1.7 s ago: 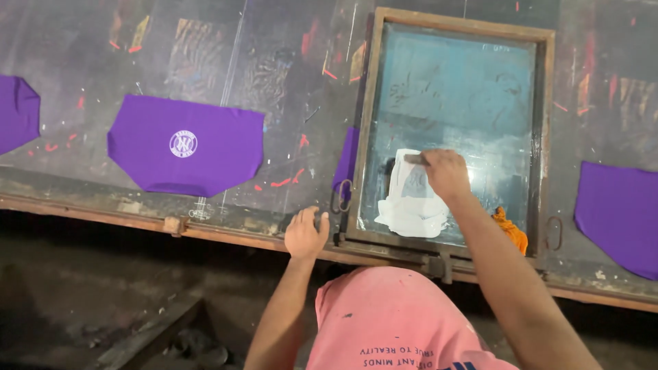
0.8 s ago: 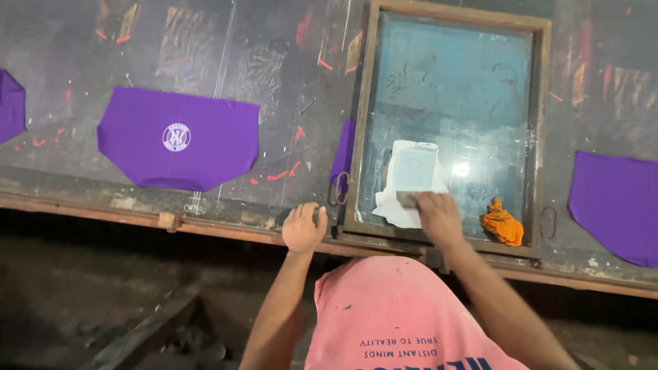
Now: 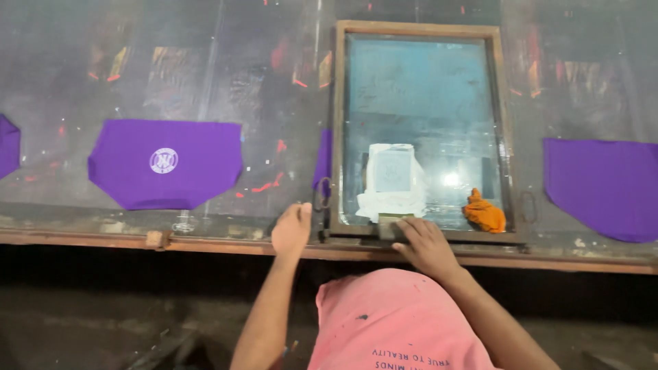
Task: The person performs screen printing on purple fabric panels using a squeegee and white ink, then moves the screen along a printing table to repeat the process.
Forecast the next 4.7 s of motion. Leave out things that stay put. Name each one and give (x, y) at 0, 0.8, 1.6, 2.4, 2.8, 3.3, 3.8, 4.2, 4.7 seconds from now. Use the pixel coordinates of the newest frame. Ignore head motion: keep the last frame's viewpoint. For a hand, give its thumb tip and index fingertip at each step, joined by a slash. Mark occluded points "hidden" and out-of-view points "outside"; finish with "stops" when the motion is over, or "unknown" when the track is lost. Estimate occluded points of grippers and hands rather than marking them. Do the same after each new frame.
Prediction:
wooden screen printing frame: (422, 132) (411, 142) (387, 145) (421, 141) (432, 133) (418, 133) (430, 130) stops
small squeegee: (397, 226) (356, 235) (344, 240) (391, 248) (386, 240) (382, 241) (406, 239) (409, 213) (416, 214)
left hand: (308, 207)/(302, 209) (294, 205)/(283, 211) (283, 212)/(277, 214) (328, 218)/(317, 218) (319, 211)/(310, 211) (317, 212)/(309, 214) (304, 221)/(289, 209) (307, 215)/(292, 203) (313, 212)/(297, 199)
right hand: (398, 244)/(400, 220) (498, 214)/(512, 204) (501, 202)/(491, 201) unknown

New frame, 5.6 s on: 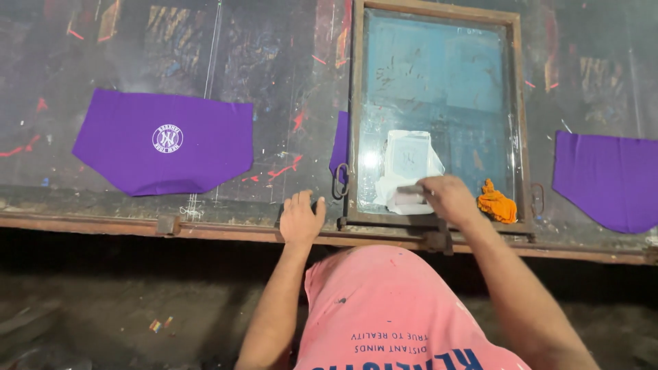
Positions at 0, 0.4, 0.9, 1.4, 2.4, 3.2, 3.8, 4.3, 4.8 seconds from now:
wooden screen printing frame: (436, 117) (436, 117) (436, 117) (436, 117) (436, 117) (400, 133) (389, 119) (407, 113) (397, 125)
small squeegee: (414, 190) (409, 155) (409, 135) (427, 183) (395, 207) (369, 224) (357, 214) (381, 220) (376, 219)
left hand: (321, 200)/(310, 192) (317, 202)/(308, 197) (316, 199)/(311, 197) (332, 197)/(321, 195) (322, 184)/(309, 184) (309, 196)/(287, 198) (286, 179)/(280, 184) (313, 191)/(307, 196) (314, 191)/(303, 196)
right hand: (422, 192)/(418, 183) (416, 163)/(413, 154) (417, 144)/(414, 135) (435, 190)/(426, 179) (442, 199)/(443, 184) (495, 199)/(495, 189) (502, 191)/(497, 190) (517, 197)/(509, 195) (505, 197)/(500, 192)

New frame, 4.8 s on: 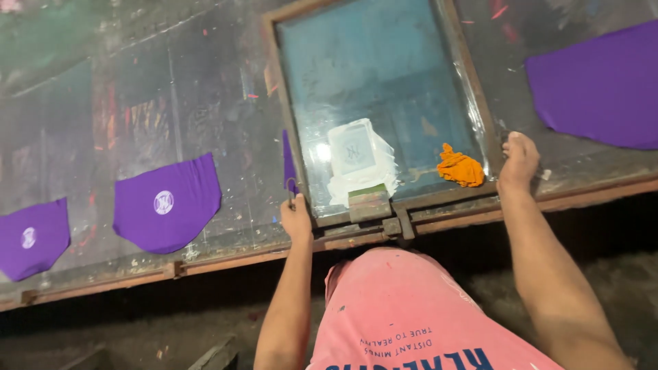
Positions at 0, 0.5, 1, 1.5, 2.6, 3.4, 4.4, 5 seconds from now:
wooden screen printing frame: (378, 103) (388, 98) (381, 83) (381, 83) (381, 83) (381, 83) (381, 83) (376, 105)
small squeegee: (369, 203) (385, 191) (400, 179) (396, 164) (378, 108) (396, 160) (370, 204) (370, 204)
left hand: (300, 196)/(297, 202) (305, 196)/(294, 194) (300, 194)/(287, 188) (291, 198)/(278, 194) (292, 189)/(284, 190) (296, 182)/(288, 183) (301, 197)/(284, 201) (307, 188)/(301, 192)
right hand: (514, 136)/(510, 133) (483, 155)/(505, 144) (402, 195)/(400, 180) (401, 175)/(396, 161) (388, 112)/(377, 102) (408, 169)/(391, 154) (501, 157)/(508, 137) (502, 137)/(522, 122)

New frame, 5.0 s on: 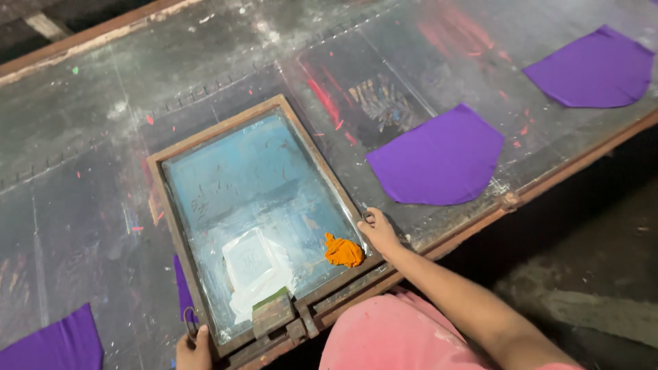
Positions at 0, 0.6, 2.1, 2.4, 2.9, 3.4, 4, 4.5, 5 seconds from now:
wooden screen printing frame: (257, 221) (253, 220) (267, 198) (243, 203) stops
small squeegee: (272, 312) (265, 309) (284, 299) (284, 299) (272, 286) (260, 285) (245, 247) (242, 230) (248, 273)
left hand: (206, 320)/(199, 327) (183, 321)/(183, 332) (201, 329)/(193, 329) (169, 362)/(148, 363) (164, 355)/(150, 356) (160, 351)/(146, 351) (153, 358)/(148, 359) (153, 356)/(150, 356) (156, 348)/(154, 350)
right hand: (359, 223)/(368, 208) (368, 208)/(366, 205) (375, 213)/(383, 202) (300, 282)/(300, 269) (269, 306)/(262, 292) (265, 299)/(251, 285) (252, 247)/(242, 244) (252, 233)/(245, 230) (267, 275)/(252, 268)

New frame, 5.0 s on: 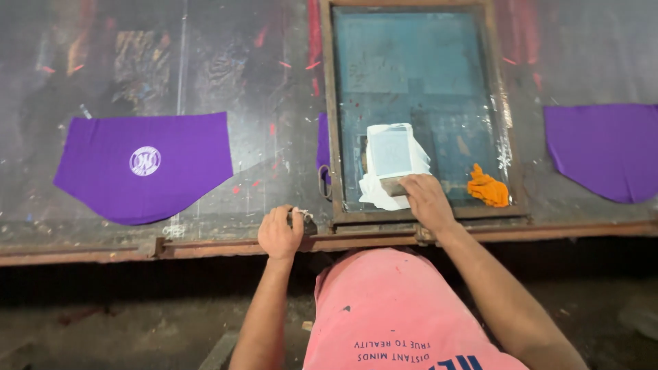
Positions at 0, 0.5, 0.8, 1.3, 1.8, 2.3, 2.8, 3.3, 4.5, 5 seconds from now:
wooden screen printing frame: (419, 111) (419, 111) (419, 111) (414, 117) (409, 115) (412, 104) (436, 96) (425, 113) (430, 119) (430, 119)
small squeegee: (398, 185) (410, 213) (404, 217) (404, 217) (404, 217) (396, 214) (409, 216) (399, 221) (402, 202) (409, 202)
left hand: (295, 207)/(291, 208) (294, 203)/(282, 197) (288, 213)/(269, 212) (289, 194)/(277, 203) (311, 171)/(301, 179) (285, 182)/(281, 190) (312, 194)/(308, 197) (306, 199)/(303, 206) (302, 208)/(284, 195) (303, 207)/(286, 201)
right hand: (410, 195)/(402, 183) (408, 231)/(410, 209) (480, 208)/(481, 197) (497, 171)/(504, 163) (497, 165)/(493, 165) (511, 162)/(507, 161) (526, 177)/(520, 174) (511, 175)/(508, 171) (408, 207)/(407, 194) (416, 211)/(409, 202)

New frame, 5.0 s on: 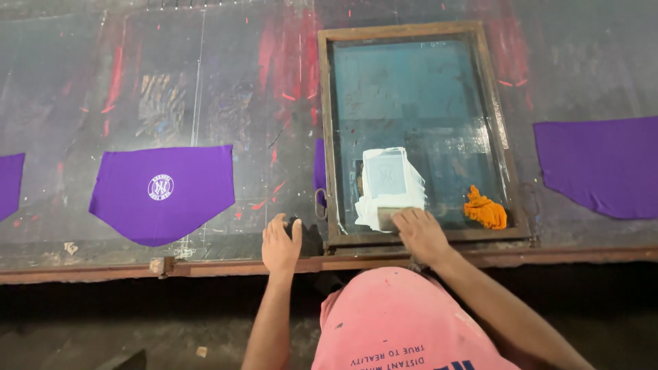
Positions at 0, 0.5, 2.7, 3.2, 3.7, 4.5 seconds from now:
wooden screen printing frame: (416, 136) (416, 136) (416, 136) (407, 146) (388, 155) (406, 134)
small squeegee: (396, 218) (394, 169) (395, 239) (383, 240) (370, 241) (392, 247)
right hand: (405, 227)/(398, 219) (402, 178)/(395, 171) (507, 224)/(527, 213) (488, 201)/(494, 199) (504, 198)/(498, 197) (523, 200)/(517, 196)

